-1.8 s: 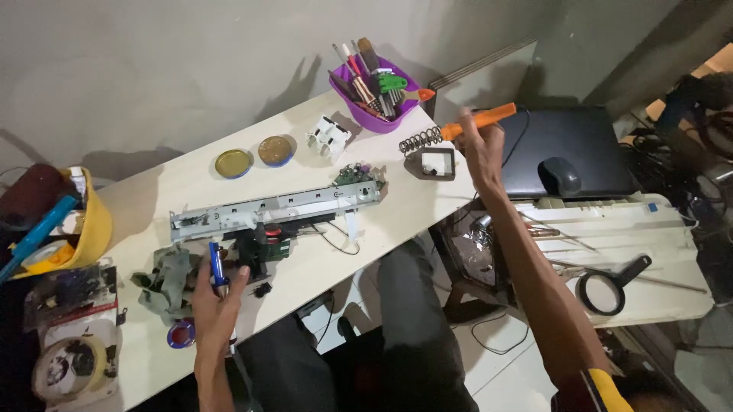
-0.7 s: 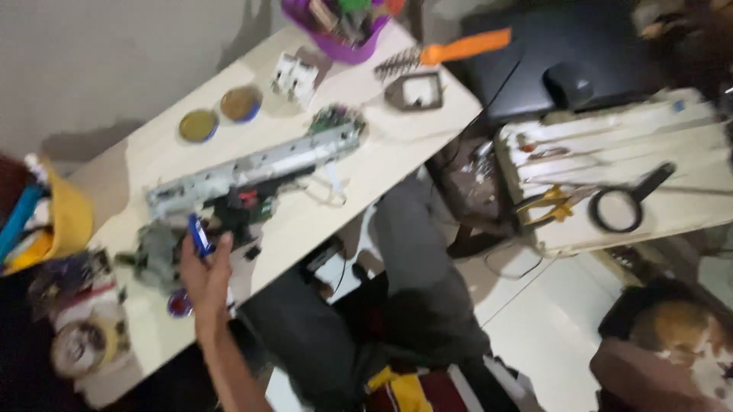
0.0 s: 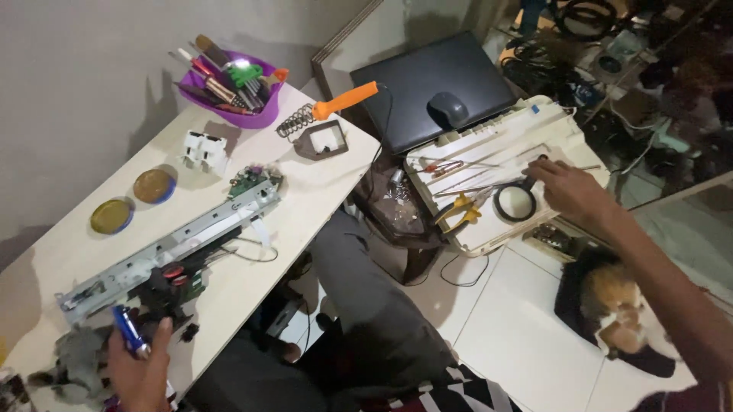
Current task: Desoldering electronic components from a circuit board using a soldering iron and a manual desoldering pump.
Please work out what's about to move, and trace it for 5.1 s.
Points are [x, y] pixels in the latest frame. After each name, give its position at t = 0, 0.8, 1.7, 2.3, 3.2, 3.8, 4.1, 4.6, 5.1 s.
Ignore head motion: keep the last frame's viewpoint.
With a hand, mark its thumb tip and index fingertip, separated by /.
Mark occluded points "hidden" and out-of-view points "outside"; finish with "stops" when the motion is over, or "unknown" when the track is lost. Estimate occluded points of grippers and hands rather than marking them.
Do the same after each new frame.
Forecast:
blue and silver desoldering pump: [136, 343] [131, 337] [143, 331] [137, 332] [132, 333] [132, 333] [132, 333] [129, 339] [174, 357]
black magnifying glass: [522, 192] [523, 172] [222, 299] [211, 303] [207, 308] [208, 309] [209, 309] stops
left hand: [165, 319]/[124, 324] [177, 307]/[125, 306] [181, 304]/[140, 304] [175, 309]/[135, 310] [169, 312]/[130, 310] [169, 312]/[131, 310] [168, 312]/[132, 310] [155, 317]/[130, 314] [190, 337]/[177, 319]
right hand: [552, 188]/[526, 167] [541, 181]/[535, 166] [256, 300]/[239, 281] [245, 303]/[227, 284] [243, 307]/[222, 287] [245, 307]/[225, 289] [245, 308]/[225, 289] [250, 309]/[233, 287] [251, 311]/[236, 290]

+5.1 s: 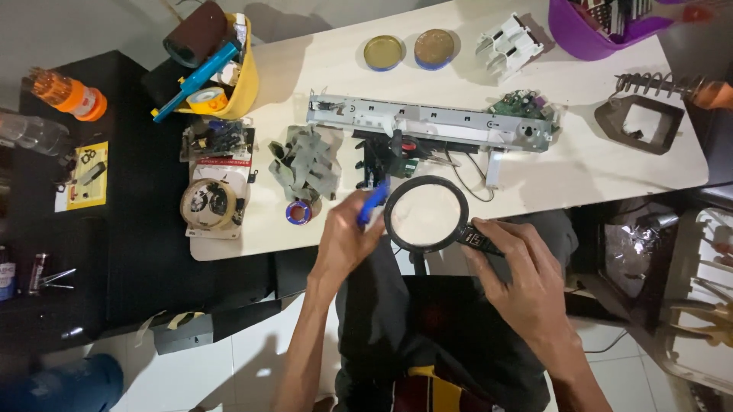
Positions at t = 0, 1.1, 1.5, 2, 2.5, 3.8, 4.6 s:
blue and silver desoldering pump: [364, 217] hidden hidden hidden hidden [384, 215] [381, 217]
black magnifying glass: [443, 222] [446, 224] [445, 224] [443, 225] [441, 226] [518, 233] outside
left hand: [385, 213]/[385, 191] [395, 237]/[398, 173] [398, 235]/[400, 174] [394, 235]/[401, 176] [396, 234]/[401, 177] [405, 222]/[401, 175] [399, 222]/[402, 171]
right hand: [468, 248]/[479, 223] [468, 251]/[481, 225] [469, 250]/[481, 224] [468, 249]/[479, 226] [465, 251]/[477, 227] [533, 265]/[554, 242] outside

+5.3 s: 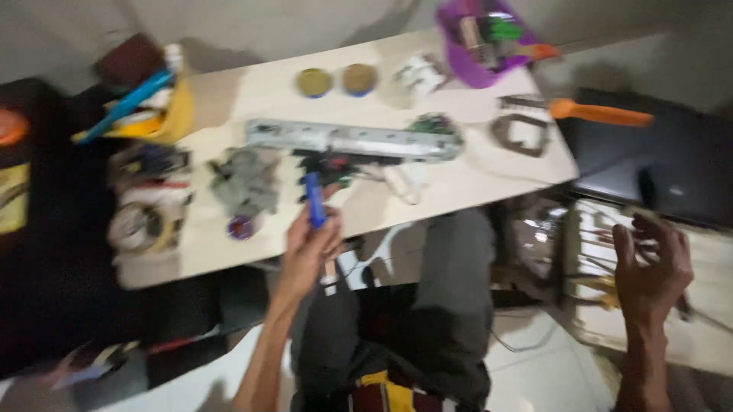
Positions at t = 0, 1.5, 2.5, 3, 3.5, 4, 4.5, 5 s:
orange soldering iron: [578, 111] hidden [577, 174] [458, 151] [453, 162] [455, 164] [440, 163] [422, 138]
blue and silver desoldering pump: [318, 220] [257, 205] [292, 215] [300, 186] [298, 185] [339, 226] [328, 225] [275, 199]
left hand: [335, 222]/[333, 189] [265, 196]/[252, 183] [306, 204]/[308, 204] [335, 189]/[297, 179] [332, 187]/[294, 165] [348, 218]/[345, 191] [344, 222]/[338, 205] [271, 191]/[274, 173]

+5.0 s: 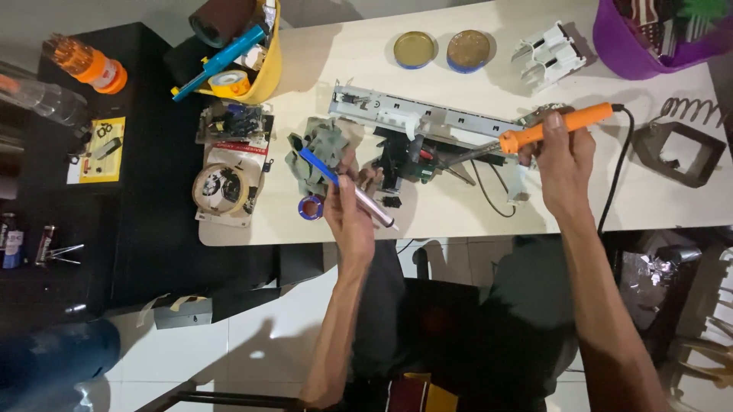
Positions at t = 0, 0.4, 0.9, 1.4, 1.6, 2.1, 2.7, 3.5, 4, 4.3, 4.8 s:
orange soldering iron: [529, 136] [526, 134] [518, 209] [504, 221] [490, 243] [536, 178] [527, 127] [476, 132] [476, 102] [476, 101] [500, 102]
blue and silver desoldering pump: [346, 187] [348, 190] [355, 209] [364, 222] [353, 220] [363, 219] [358, 232] [374, 174] [372, 175] [372, 179] [429, 230]
left hand: [344, 178]/[350, 156] [337, 190]/[357, 184] [350, 213]/[357, 201] [368, 222]/[367, 214] [358, 213]/[354, 202] [370, 220]/[370, 208] [356, 232]/[374, 224] [404, 186]/[369, 163] [404, 184]/[372, 160] [405, 184]/[372, 158] [436, 229]/[428, 220]
right hand: [553, 113]/[537, 133] [549, 113]/[531, 123] [530, 198]/[527, 202] [502, 236]/[511, 215] [481, 260]/[489, 240] [563, 165]/[541, 177] [552, 98]/[532, 118] [459, 176]/[456, 157] [467, 148]/[461, 132] [462, 150]/[459, 130] [474, 144]/[473, 125]

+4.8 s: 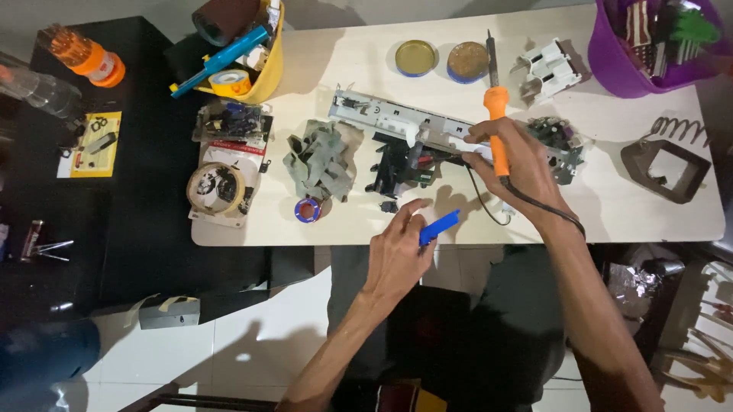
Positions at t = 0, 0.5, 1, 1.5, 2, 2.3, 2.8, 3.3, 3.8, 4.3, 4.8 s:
orange soldering iron: [497, 114] [535, 141] [519, 150] [505, 140] [502, 142] [501, 142] stops
blue and silver desoldering pump: [424, 237] [400, 230] [330, 211] [353, 213] [356, 214] [362, 217] [373, 222] stops
left hand: [431, 236]/[423, 227] [420, 234]/[413, 224] [327, 203]/[340, 204] [353, 207]/[357, 202] [354, 214]/[355, 207] [360, 215]/[361, 207] [371, 222]/[374, 217] stops
right hand: [470, 154]/[470, 135] [527, 154]/[530, 121] [537, 128]/[516, 145] [521, 118]/[505, 132] [514, 120]/[504, 131] [512, 122]/[502, 133] [511, 120]/[501, 134] stops

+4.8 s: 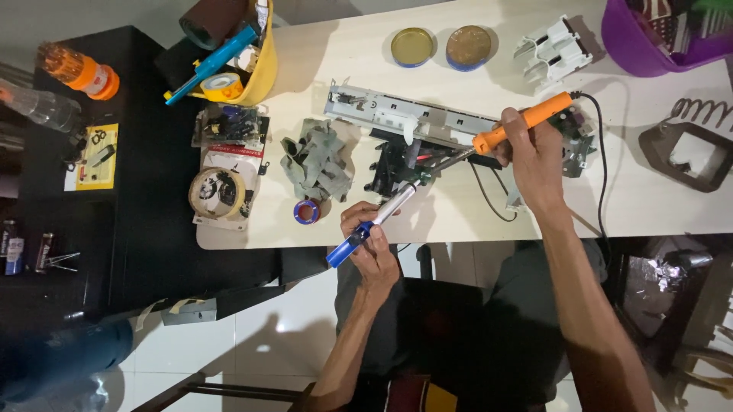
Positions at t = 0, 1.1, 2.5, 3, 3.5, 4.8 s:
orange soldering iron: [499, 134] [593, 180] outside outside outside outside
blue and silver desoldering pump: [370, 225] [365, 255] [341, 226] hidden hidden [371, 193]
left hand: [373, 224]/[374, 218] [368, 249]/[374, 250] [375, 215]/[370, 213] unknown
right hand: [511, 112]/[500, 128] [625, 185]/[611, 160] outside outside outside [465, 162]/[468, 159]

